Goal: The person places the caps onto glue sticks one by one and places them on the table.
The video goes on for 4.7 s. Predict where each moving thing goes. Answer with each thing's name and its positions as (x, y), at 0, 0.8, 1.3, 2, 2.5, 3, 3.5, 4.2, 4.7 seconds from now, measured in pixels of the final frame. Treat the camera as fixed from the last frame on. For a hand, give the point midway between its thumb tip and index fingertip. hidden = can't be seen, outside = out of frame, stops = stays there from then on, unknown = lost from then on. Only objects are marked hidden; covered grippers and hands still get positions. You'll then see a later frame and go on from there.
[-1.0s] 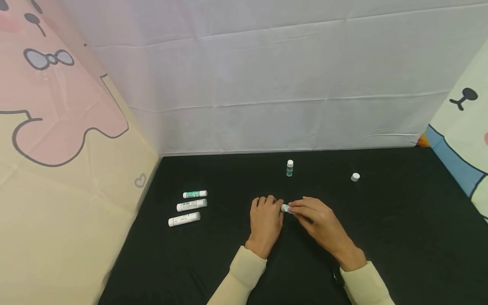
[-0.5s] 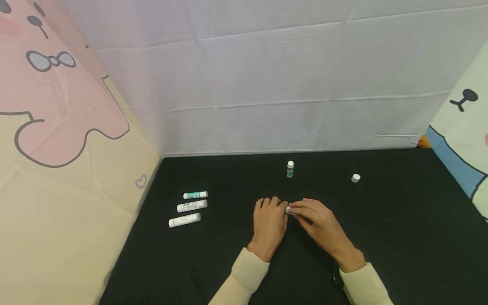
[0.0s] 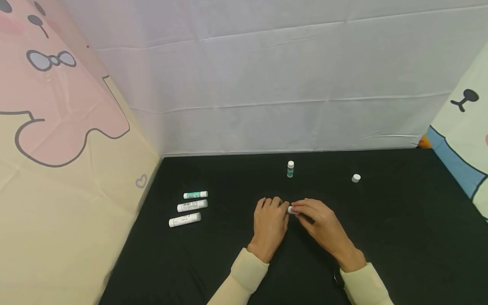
green and white glue stick: (288, 209) (290, 211) (291, 213) (291, 214) (291, 216) (290, 214) (289, 212) (268, 211) (257, 213)
white glue stick cap: (292, 210) (294, 212) (295, 214) (296, 215) (295, 216) (296, 217) (295, 212) (275, 211) (264, 212)
left hand: (287, 208) (289, 209) (290, 212) (290, 213) (289, 212) (288, 211) (289, 210) (270, 211) (258, 212)
right hand: (293, 213) (295, 214) (296, 216) (295, 216) (293, 216) (293, 215) (294, 213) (301, 213) (310, 211)

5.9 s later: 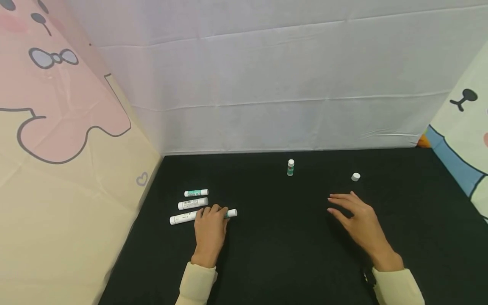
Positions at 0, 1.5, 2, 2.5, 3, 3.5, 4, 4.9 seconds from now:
green and white glue stick: (226, 214) (194, 225) (188, 226) (186, 228) (185, 229) (185, 229) (185, 229) (180, 231)
white glue stick cap: (233, 213) (201, 224) (195, 225) (192, 226) stops
left hand: (227, 213) (194, 226) (187, 228) (184, 230) (184, 231) (184, 231) (182, 229) (215, 201)
right hand: (329, 206) (338, 203) (345, 200) (349, 196) (352, 191) (355, 186) (356, 181) (356, 178)

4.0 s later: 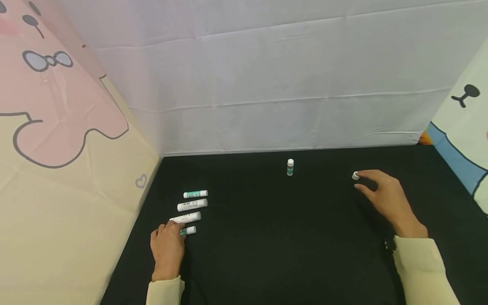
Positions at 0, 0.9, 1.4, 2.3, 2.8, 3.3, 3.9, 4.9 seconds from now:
left hand: (182, 231) (214, 202) (227, 192) (240, 188) (246, 187) (251, 186) (256, 186) (265, 183)

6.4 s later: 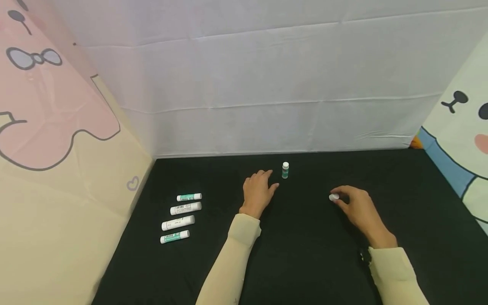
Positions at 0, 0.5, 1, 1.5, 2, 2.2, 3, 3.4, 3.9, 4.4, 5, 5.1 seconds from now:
green and white glue stick: (285, 170) (285, 170) (285, 170) (285, 171) (285, 170) (286, 171) (284, 176) (282, 181) (282, 188) (283, 194) (285, 198) (286, 200)
white glue stick cap: (334, 197) (331, 197) (329, 197) (329, 198) (329, 199) (329, 199) (325, 198) (319, 198) (314, 198) (307, 199) (302, 199) (302, 200)
left hand: (274, 177) (279, 175) (283, 172) (285, 170) (287, 170) (287, 170) (285, 175) (284, 181) (283, 189) (285, 194) (288, 199) (288, 200)
right hand: (332, 196) (331, 196) (328, 197) (328, 197) (328, 199) (328, 199) (324, 198) (318, 198) (312, 198) (308, 199) (303, 201) (302, 201)

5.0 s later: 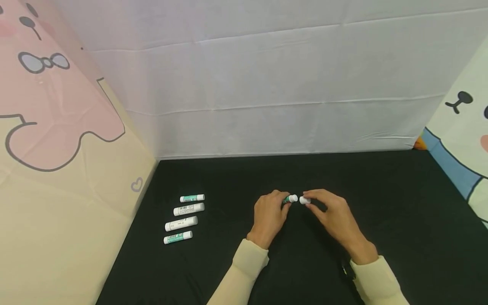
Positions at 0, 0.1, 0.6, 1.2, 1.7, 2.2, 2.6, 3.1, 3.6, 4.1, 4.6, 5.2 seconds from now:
green and white glue stick: (287, 199) (289, 200) (291, 204) (292, 207) (293, 210) (292, 212) (292, 213) (279, 206) (259, 200) (244, 195) (231, 193) (225, 193)
white glue stick cap: (304, 200) (304, 200) (303, 203) (301, 207) (300, 211) (298, 214) (297, 214) (287, 206) (267, 199) (251, 194) (237, 192) (231, 192)
left hand: (290, 200) (291, 201) (293, 204) (295, 206) (294, 210) (292, 213) (292, 213) (280, 206) (261, 199) (245, 195) (231, 192) (224, 193)
right hand: (305, 202) (304, 202) (303, 205) (301, 208) (298, 212) (296, 214) (295, 214) (295, 213) (302, 210) (307, 210) (313, 212) (320, 210)

